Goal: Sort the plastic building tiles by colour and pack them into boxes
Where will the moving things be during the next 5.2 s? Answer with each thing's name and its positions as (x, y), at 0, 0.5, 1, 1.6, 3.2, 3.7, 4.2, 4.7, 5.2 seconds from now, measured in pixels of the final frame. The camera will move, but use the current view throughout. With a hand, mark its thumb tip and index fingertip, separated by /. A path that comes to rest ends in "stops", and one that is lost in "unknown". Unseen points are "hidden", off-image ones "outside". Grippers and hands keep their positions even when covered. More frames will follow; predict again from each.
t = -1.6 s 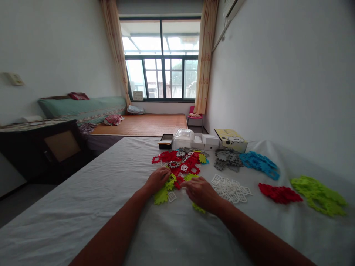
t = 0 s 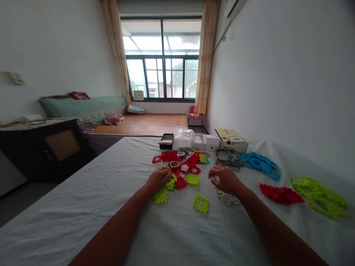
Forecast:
lime green window tile: (201, 204) (199, 203) (233, 187) hidden hidden hidden hidden hidden hidden
lime green toothed tile: (203, 159) (203, 159) (203, 159) (203, 159) (203, 159) (203, 159) (197, 166) (190, 176) (188, 173)
left hand: (172, 173)/(173, 176) (171, 173)/(173, 176) (171, 172)/(173, 174) (170, 169)/(171, 173) (173, 178)/(172, 182) (171, 179)/(173, 182) (170, 177)/(172, 172) stops
right hand: (211, 177)/(209, 179) (204, 215)/(198, 195) (234, 195)/(225, 178) (301, 197)/(291, 192) (247, 200)/(243, 202) (218, 160)/(215, 164) (193, 150)/(195, 152) (189, 153)/(185, 154) (214, 191)/(209, 182)

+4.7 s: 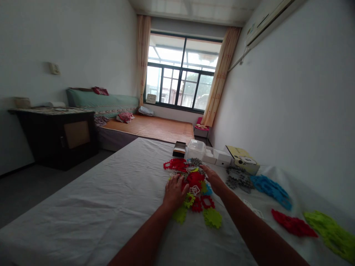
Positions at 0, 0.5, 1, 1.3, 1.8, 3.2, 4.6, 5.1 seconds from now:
lime green toothed tile: (204, 187) (202, 183) (202, 183) (202, 183) (202, 183) (202, 183) (205, 190) (208, 179)
left hand: (188, 185)/(184, 177) (186, 184)/(185, 179) (185, 183)/(183, 179) (184, 184)/(182, 179) (184, 184)/(182, 179) (186, 184)/(185, 181) (188, 177)/(189, 176) (186, 176)/(186, 176)
right hand: (207, 165)/(200, 164) (227, 206)/(222, 197) (281, 219)/(277, 212) (306, 218)/(300, 207) (300, 201)/(298, 196) (268, 214)/(260, 202) (207, 191)/(205, 188) (216, 179)/(214, 178)

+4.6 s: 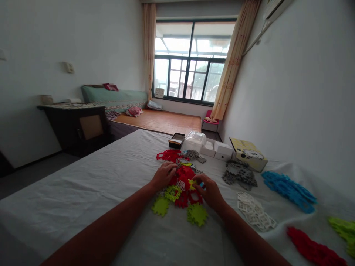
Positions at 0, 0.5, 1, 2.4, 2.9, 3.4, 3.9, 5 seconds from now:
lime green toothed tile: (192, 184) (197, 173) (348, 223) hidden hidden hidden hidden hidden
lime green solid square tile: (197, 214) (197, 214) (197, 214) (210, 194) (334, 220) hidden hidden hidden
right hand: (194, 186)/(192, 182) (204, 174)/(203, 172) outside (210, 192)/(209, 195) (333, 222)/(325, 209) (287, 200)/(283, 188) (190, 190)/(191, 180) unknown

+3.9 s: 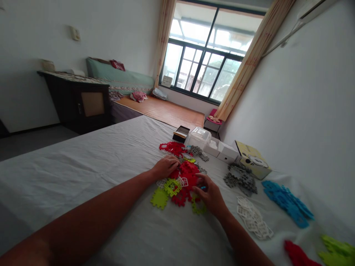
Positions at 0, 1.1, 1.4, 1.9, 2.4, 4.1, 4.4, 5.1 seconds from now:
red open frame tile: (196, 192) (196, 192) (196, 192) (196, 192) (196, 192) (313, 245) hidden hidden
red toothed tile: hidden hidden hidden hidden hidden (201, 179) (201, 179) (194, 180)

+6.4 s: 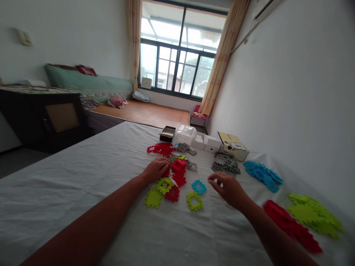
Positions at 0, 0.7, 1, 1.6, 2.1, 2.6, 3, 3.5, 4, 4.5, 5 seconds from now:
red solid toothed tile: (180, 180) (187, 176) (236, 186) hidden hidden hidden hidden hidden hidden hidden hidden
red solid toothed tile: hidden hidden (181, 164) (181, 164) (179, 166) (185, 168) (187, 169) (226, 183) hidden hidden hidden
red four-pane window tile: hidden hidden hidden hidden hidden hidden (186, 176) (186, 176) (186, 176) (195, 178) (265, 195)
right hand: (211, 181)/(209, 182) (192, 176)/(191, 174) (242, 185)/(243, 182) (270, 193)/(268, 191) (178, 172)/(179, 160) (190, 168)/(188, 163) (192, 167)/(190, 165) (231, 180)/(232, 175) (261, 195)/(260, 189) (193, 183)/(193, 172) (264, 203)/(266, 194)

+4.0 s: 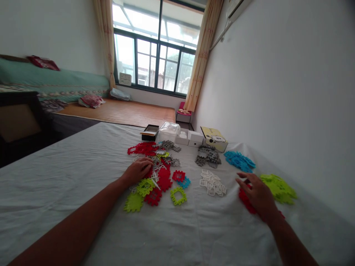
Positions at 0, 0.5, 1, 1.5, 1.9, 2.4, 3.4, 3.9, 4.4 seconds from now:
red four-pane window tile: (179, 176) (178, 174) (240, 181) hidden hidden hidden hidden hidden hidden
red solid square tile: (165, 183) (165, 183) (165, 183) (165, 183) (163, 183) (215, 184) hidden hidden hidden
red solid square tile: (164, 174) (164, 174) (164, 174) (164, 174) (164, 174) (164, 174) (164, 174) (166, 179) (163, 182)
right hand: (236, 181)/(235, 176) (177, 180)/(176, 169) (239, 187)/(241, 179) (202, 190)/(198, 181) (163, 192)/(163, 178) (220, 194)/(219, 180) (168, 184)/(166, 175) (175, 180)/(171, 173) (163, 191)/(164, 177)

